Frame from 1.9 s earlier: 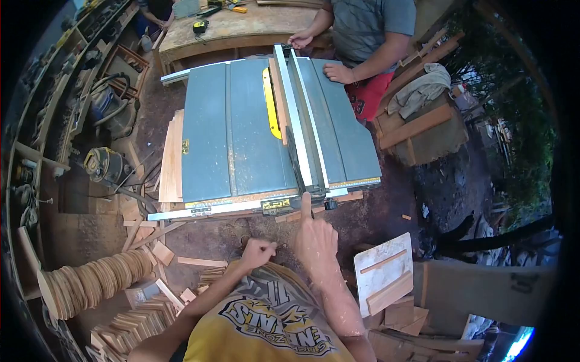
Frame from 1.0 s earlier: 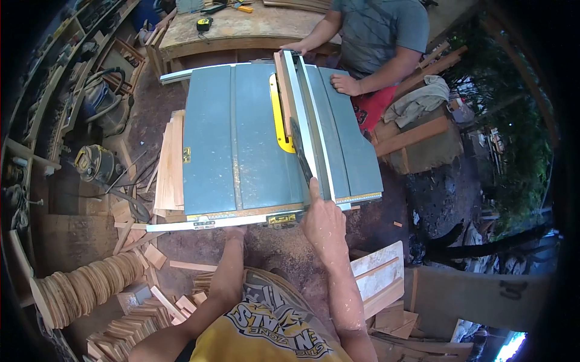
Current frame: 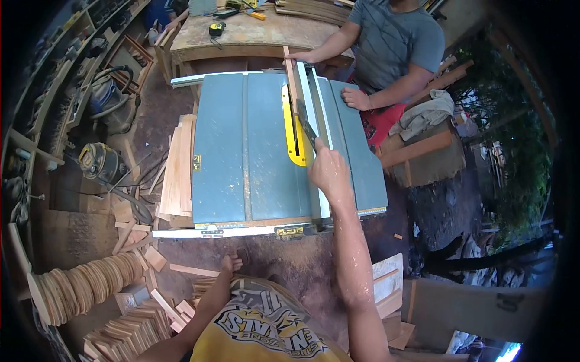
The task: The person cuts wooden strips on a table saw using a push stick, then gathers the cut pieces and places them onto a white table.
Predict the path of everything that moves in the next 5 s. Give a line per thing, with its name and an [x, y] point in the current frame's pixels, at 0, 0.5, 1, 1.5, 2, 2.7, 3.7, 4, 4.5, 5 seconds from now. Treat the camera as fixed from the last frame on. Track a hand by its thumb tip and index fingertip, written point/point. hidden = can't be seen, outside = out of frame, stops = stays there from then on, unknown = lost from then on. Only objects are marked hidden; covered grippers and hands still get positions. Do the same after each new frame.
black push stick: [308, 129] [300, 90] [321, 130] [312, 271] [302, 266] [305, 241] [352, 253] [348, 261] [348, 265] [335, 273]
thin wooden strip: [292, 80] [284, 53] [384, 59] stops
light wooden plank: [185, 167] [185, 167] [185, 167] [185, 167] [185, 167] [162, 163] [304, 240] [306, 238] [307, 236] [316, 236]
left hand: [226, 248]/[237, 254] [210, 256]/[216, 260] [209, 231]/[225, 228] [246, 233]/[255, 233] [130, 198]/[135, 205] [169, 188]/[157, 181] [302, 207]/[293, 197] [301, 206]/[294, 196] [279, 238]/[282, 236] [279, 253]/[285, 253]
right hand: [320, 159]/[322, 147] [314, 106]/[310, 99] [333, 193]/[344, 172] [320, 320]/[324, 311] [308, 308]/[310, 306] [290, 286]/[294, 288] [309, 291]/[319, 293] [312, 288]/[319, 292] [313, 285]/[321, 290] [327, 289]/[322, 288]

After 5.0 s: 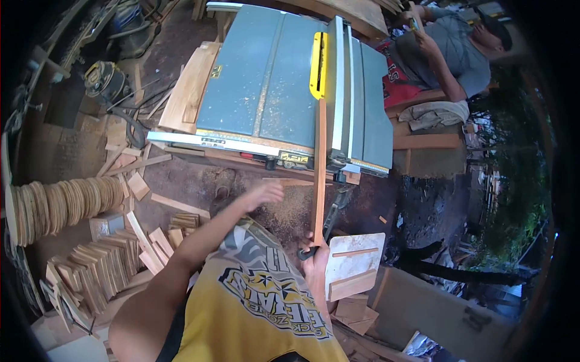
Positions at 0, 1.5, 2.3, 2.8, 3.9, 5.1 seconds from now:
black push stick: [332, 214] [323, 222] [335, 226] [335, 229] [337, 222] [341, 223]
light wooden plank: [320, 172] [308, 171] [310, 167] [311, 166] stops
left hand: [276, 183]/[281, 186] [306, 180]/[301, 168] [240, 156]/[251, 156] [243, 145]/[256, 147] [308, 142]/[304, 134] [296, 216]/[303, 180]
right hand: [319, 230]/[315, 229] [301, 239]/[303, 239] [299, 231]/[306, 234] [300, 230]/[307, 235] [300, 225]/[307, 230] [301, 220]/[308, 226]

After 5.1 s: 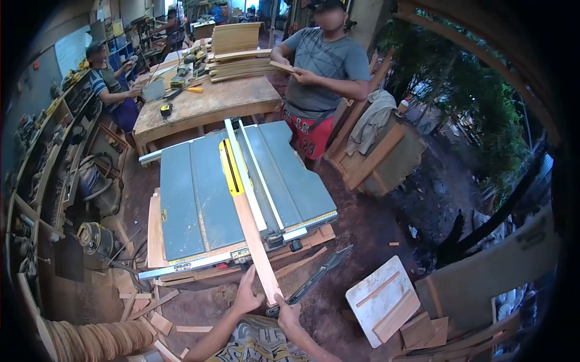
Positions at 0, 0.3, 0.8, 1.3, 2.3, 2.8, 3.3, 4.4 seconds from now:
black push stick: [313, 281] [313, 281] [302, 278] [300, 277] [288, 292] [280, 291] [272, 275] [258, 245]
light wooden plank: [256, 249] [257, 248] [254, 242] [253, 240] [246, 219] [240, 210] [238, 202] [232, 187]
left hand: [264, 295]/[253, 265] [275, 307]/[256, 271] [270, 299]/[254, 263] [268, 298]/[252, 261] [257, 272]/[243, 236] [253, 260]/[241, 224] [252, 250]/[243, 224] [241, 229]/[241, 226]
right hand: [275, 296]/[285, 298] [275, 296]/[286, 299] [273, 290]/[279, 294] [273, 286]/[277, 291] [307, 338]/[310, 323] [307, 342]/[305, 326] [297, 325]/[294, 305] [278, 298]/[278, 270]

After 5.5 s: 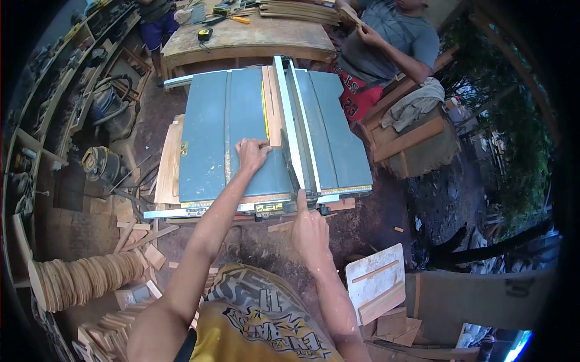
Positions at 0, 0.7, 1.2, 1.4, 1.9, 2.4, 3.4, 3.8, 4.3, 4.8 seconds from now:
black push stick: [292, 169] [285, 145] [282, 127] [281, 123] [278, 100] [278, 86] [276, 70] [276, 69] [277, 93] [280, 82]
light wooden plank: [271, 105] [262, 89] [259, 79] [259, 79] [260, 76] [260, 76] [262, 79] [185, 72] [142, 173] [142, 206]
thin wooden strip: hidden [265, 86] [259, 74] [258, 72] [256, 59] [261, 54] [260, 39] [257, 38] [248, 44] [256, 51]
left hand: [269, 147]/[266, 145] [228, 224]/[240, 226] [228, 245]/[238, 249] [230, 218]/[241, 221] [236, 256]/[237, 257] [231, 127]/[234, 121] [260, 58]/[253, 61] [193, 50]/[190, 57] [153, 163]/[154, 167] [151, 184]/[150, 186]
right hand: [301, 219]/[309, 191] [299, 183]/[301, 162] [296, 160]/[297, 143] [297, 152]/[297, 136] [291, 118]/[292, 115] [288, 99]/[289, 100] [288, 91]/[291, 85] [293, 80]/[289, 75] [303, 98]/[293, 96] [306, 84]/[304, 90]

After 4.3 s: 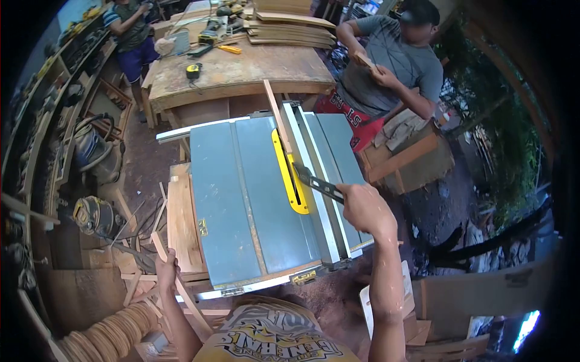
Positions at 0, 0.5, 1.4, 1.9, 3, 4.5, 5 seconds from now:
black push stick: [321, 186] [322, 171] [329, 207] [318, 285] [352, 298] [362, 293] [360, 283]
light wooden plank: [181, 288] [195, 321] [243, 343] [306, 291] [340, 303] [329, 284] [337, 279]
thin wooden strip: [277, 116] [284, 121] [274, 90] [274, 90] hidden hidden hidden
left hand: [172, 249]/[173, 252] [177, 274]/[176, 274] [155, 229]/[170, 229] [282, 264]/[285, 265] [330, 304]/[318, 289] [249, 268]/[254, 262] [316, 308]/[312, 292]
right hand: [353, 196]/[338, 187] [352, 175]/[348, 179] [330, 276]/[339, 268] [313, 324]/[318, 321] [341, 331]/[348, 324] [336, 319]/[342, 315] [335, 309]/[341, 309]

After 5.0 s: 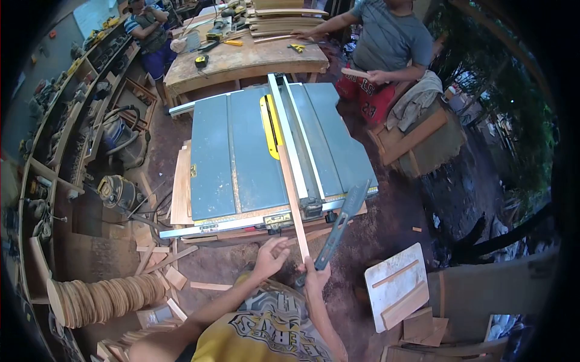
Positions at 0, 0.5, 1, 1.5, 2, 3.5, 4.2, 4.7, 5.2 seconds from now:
black push stick: [337, 231] [331, 221] [328, 217] [337, 233] [347, 258] [333, 232] [328, 217] [324, 269] [313, 262]
light wooden plank: [293, 204] [291, 193] [290, 188] [294, 205] [299, 226] [292, 201] [290, 185] [288, 176] [283, 167]
left hand: [287, 253]/[284, 237] [300, 257]/[291, 225] [298, 248]/[291, 219] [266, 246]/[270, 243] [239, 225]/[248, 221] [303, 263]/[292, 226] [299, 244]/[289, 206] [297, 231]/[284, 194] [294, 218]/[282, 190]
right hand: [308, 258]/[315, 260] [305, 245]/[311, 248] [302, 242]/[312, 236] [309, 261]/[315, 261] [317, 283]/[323, 286] [307, 253]/[313, 252] [304, 237]/[309, 237] [333, 315]/[339, 301] [325, 317]/[329, 294]

